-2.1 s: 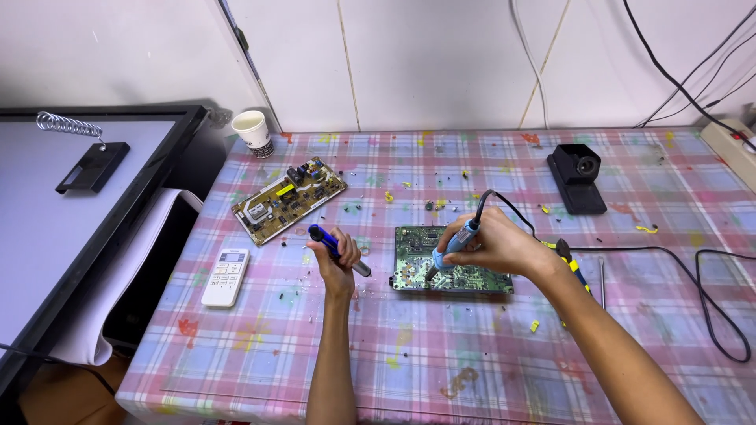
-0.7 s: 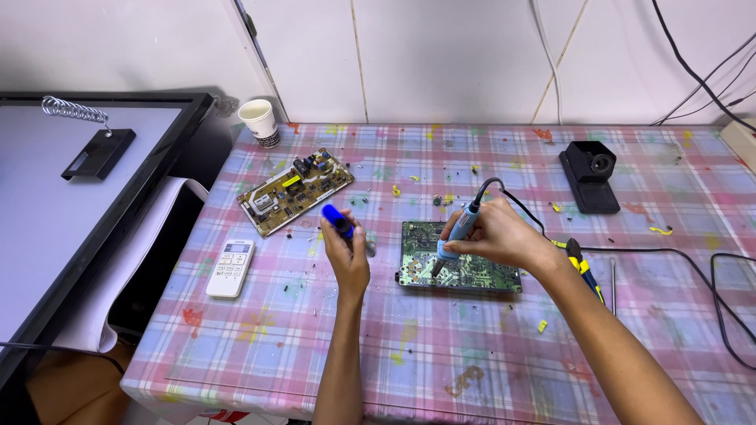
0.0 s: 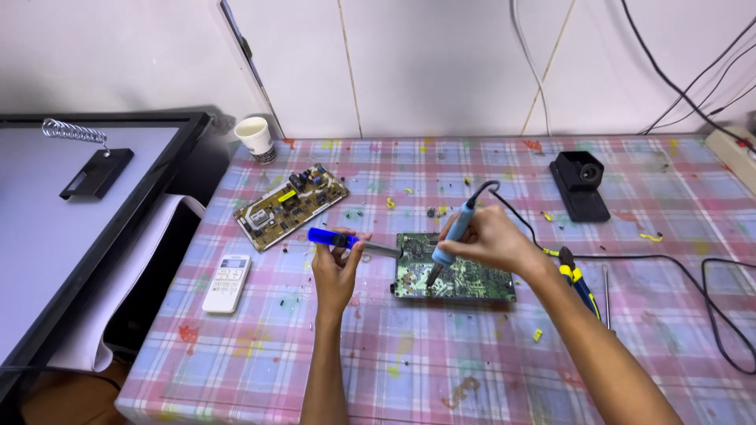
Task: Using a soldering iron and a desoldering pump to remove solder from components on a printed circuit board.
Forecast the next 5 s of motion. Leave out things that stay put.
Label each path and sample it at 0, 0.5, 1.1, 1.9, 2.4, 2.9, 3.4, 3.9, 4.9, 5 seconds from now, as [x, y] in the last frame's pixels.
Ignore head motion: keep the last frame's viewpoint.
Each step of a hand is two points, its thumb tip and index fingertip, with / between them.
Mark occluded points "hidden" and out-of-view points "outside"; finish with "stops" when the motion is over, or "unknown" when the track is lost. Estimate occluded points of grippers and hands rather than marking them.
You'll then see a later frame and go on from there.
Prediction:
light blue soldering iron: [452, 240] [510, 273] [526, 268] [535, 262] [535, 261] [537, 260] [539, 259] [541, 260] [631, 200] [625, 194]
blue and silver desoldering pump: [354, 244] [376, 254] [389, 261] [404, 266] [336, 250] [347, 248] [338, 262] [333, 265] [341, 249] [340, 249]
left hand: [359, 242]/[346, 233] [384, 254]/[369, 238] [396, 264]/[386, 249] [420, 269]/[415, 259] [319, 235]/[338, 228] [366, 242]/[348, 238] [321, 265]/[351, 272] [323, 256]/[308, 260] [338, 239]/[327, 240] [338, 239]/[326, 239]
right hand: [442, 250]/[442, 241] [508, 268]/[506, 264] [530, 262]/[528, 261] [540, 258]/[539, 257] [541, 257]/[540, 255] [543, 255]/[543, 252] [544, 255]/[544, 252] [546, 254]/[546, 252] [631, 196]/[637, 195] [628, 190]/[632, 190]

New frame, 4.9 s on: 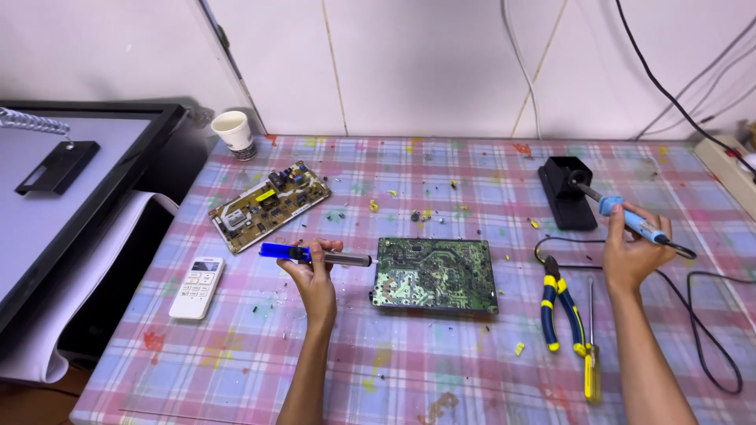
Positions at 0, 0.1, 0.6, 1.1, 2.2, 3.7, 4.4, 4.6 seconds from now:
light blue soldering iron: [619, 211] [613, 205] [608, 212] [597, 211] stops
yellow-handled screwdriver: [591, 340] [591, 340] [591, 340] [591, 340] [451, 298] [437, 280] [430, 269] [428, 269]
left hand: [313, 246]/[302, 247] [313, 246]/[301, 246] [314, 245]/[302, 245] [322, 242]/[312, 244] stops
right hand: [620, 205]/[625, 204] [616, 199]/[621, 199] [601, 214]/[625, 209] [605, 358]/[577, 346] [440, 296]/[447, 294] [432, 275]/[435, 275] [427, 260]/[428, 264] [423, 261]/[424, 263]

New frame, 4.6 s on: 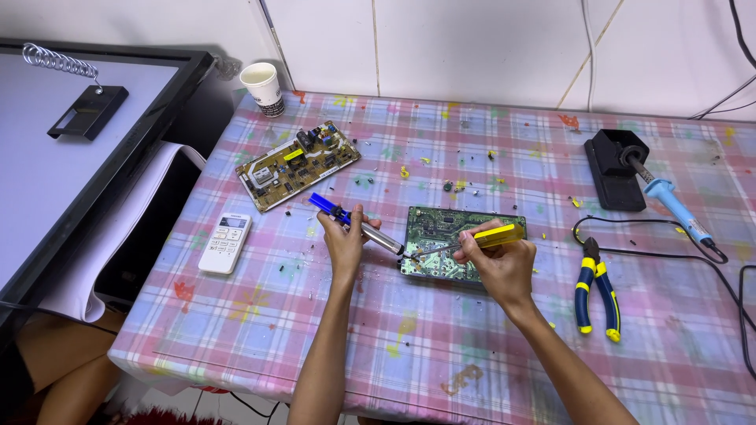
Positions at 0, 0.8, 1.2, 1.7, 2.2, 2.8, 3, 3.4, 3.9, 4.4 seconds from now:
yellow-handled screwdriver: [469, 243] [479, 264] [477, 267] [479, 263] [477, 264] [471, 258] [469, 255] [473, 262] [465, 247] [476, 253]
left hand: [359, 206]/[341, 206] [365, 202]/[334, 208] [364, 202]/[332, 214] [362, 201]/[332, 215] [362, 202]/[332, 215] [363, 203]/[332, 216] [361, 203]/[331, 216] [362, 201]/[331, 215] [362, 201]/[331, 215] [355, 199]/[325, 214]
right hand: [464, 235]/[465, 237] [476, 260]/[477, 259] [472, 263]/[474, 262] [473, 259]/[475, 258] [474, 259]/[476, 260] [468, 253]/[470, 253] [466, 249]/[466, 251] [469, 255]/[470, 256] [462, 239]/[463, 243] [476, 246]/[475, 251]

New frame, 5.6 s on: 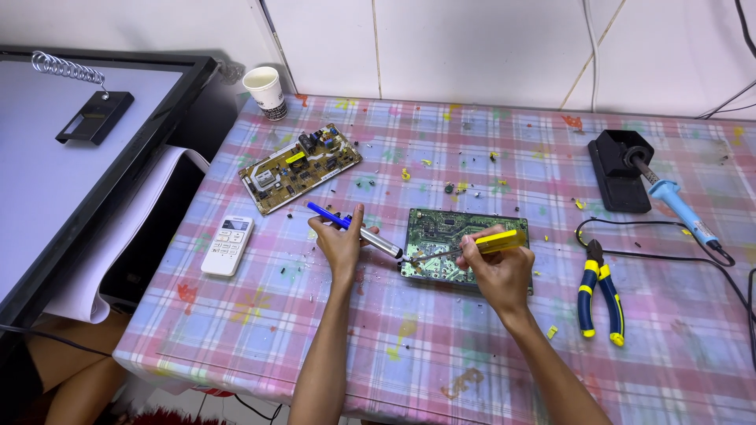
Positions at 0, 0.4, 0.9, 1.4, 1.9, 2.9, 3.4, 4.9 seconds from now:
left hand: [364, 204]/[335, 216] [363, 204]/[335, 216] [364, 204]/[334, 216] [349, 201]/[320, 213] [373, 208]/[343, 204] [359, 221]/[336, 212] [358, 232]/[338, 216] [352, 235]/[331, 218]

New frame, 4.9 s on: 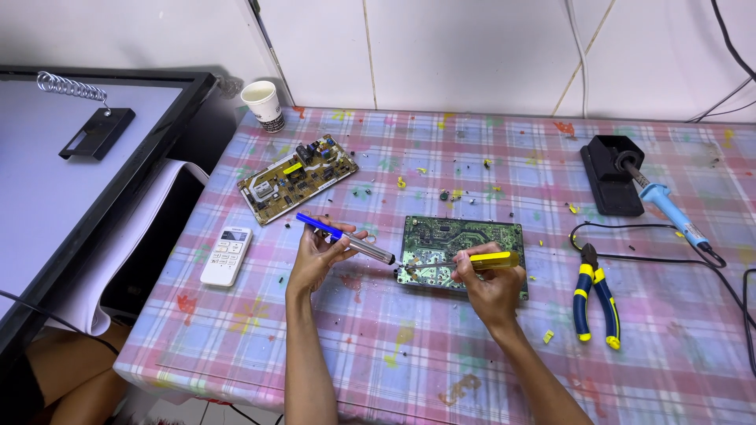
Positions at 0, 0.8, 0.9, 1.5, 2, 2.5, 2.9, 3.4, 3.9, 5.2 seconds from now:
light blue soldering iron: [659, 201] [659, 201] [659, 201] [659, 201] [659, 201] [659, 201] [665, 209] [619, 229] [533, 253] [524, 263]
blue and silver desoldering pump: [346, 238] [333, 233] [332, 232] [341, 233] [351, 228] [353, 229] [345, 227] [361, 234] [348, 229] [351, 231]
yellow-handled screwdriver: [462, 262] [451, 273] [461, 268] [559, 224] [542, 237] [532, 234] stops
left hand: [348, 241]/[327, 225] [335, 232]/[311, 219] [329, 228]/[308, 217] [323, 219]/[344, 205] [360, 221]/[344, 210] [356, 220]/[346, 211] [344, 221]/[335, 209] [363, 226]/[353, 215] [348, 221]/[339, 212] [353, 222]/[340, 210]
right hand: [462, 253]/[463, 256] [448, 266]/[452, 270] [457, 261]/[460, 264] [556, 220]/[552, 215] [546, 252]/[544, 246] [651, 223]/[678, 234] [682, 219]/[690, 216] [643, 222]/[646, 227] [555, 240]/[553, 248] [529, 250]/[527, 255]

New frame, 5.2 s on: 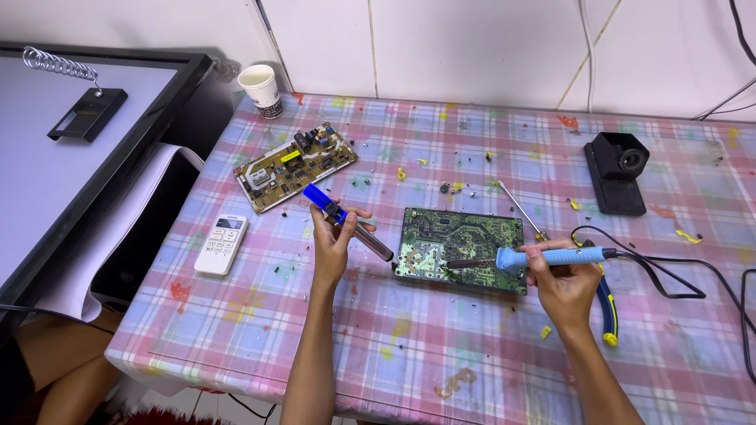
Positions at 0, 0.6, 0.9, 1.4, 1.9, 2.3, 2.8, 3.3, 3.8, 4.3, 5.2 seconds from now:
light blue soldering iron: [526, 259] [524, 258] [501, 235] [482, 224] [475, 226] [466, 224] [466, 222] [467, 221] [476, 222] stops
blue and silver desoldering pump: [348, 222] [351, 224] [348, 221] [345, 221] [340, 221] [335, 220] [336, 219] [374, 225] [367, 221] [378, 228] [387, 236]
left hand: [351, 213]/[338, 200] [352, 214]/[338, 201] [348, 212]/[334, 199] [345, 210]/[332, 199] [340, 209]/[324, 198] [335, 207]/[320, 198] [341, 207]/[324, 199] [380, 222]/[367, 208] [372, 221]/[360, 204] [382, 232]/[371, 214] [392, 244]/[381, 226]
right hand: [530, 245]/[528, 250] [526, 243]/[526, 250] [496, 223]/[503, 228] [473, 222]/[476, 219] [465, 230]/[467, 220] [458, 229]/[458, 221] [457, 231]/[457, 217] [460, 223]/[461, 214] [466, 229]/[469, 218] [464, 231]/[464, 220] [465, 224]/[465, 215]

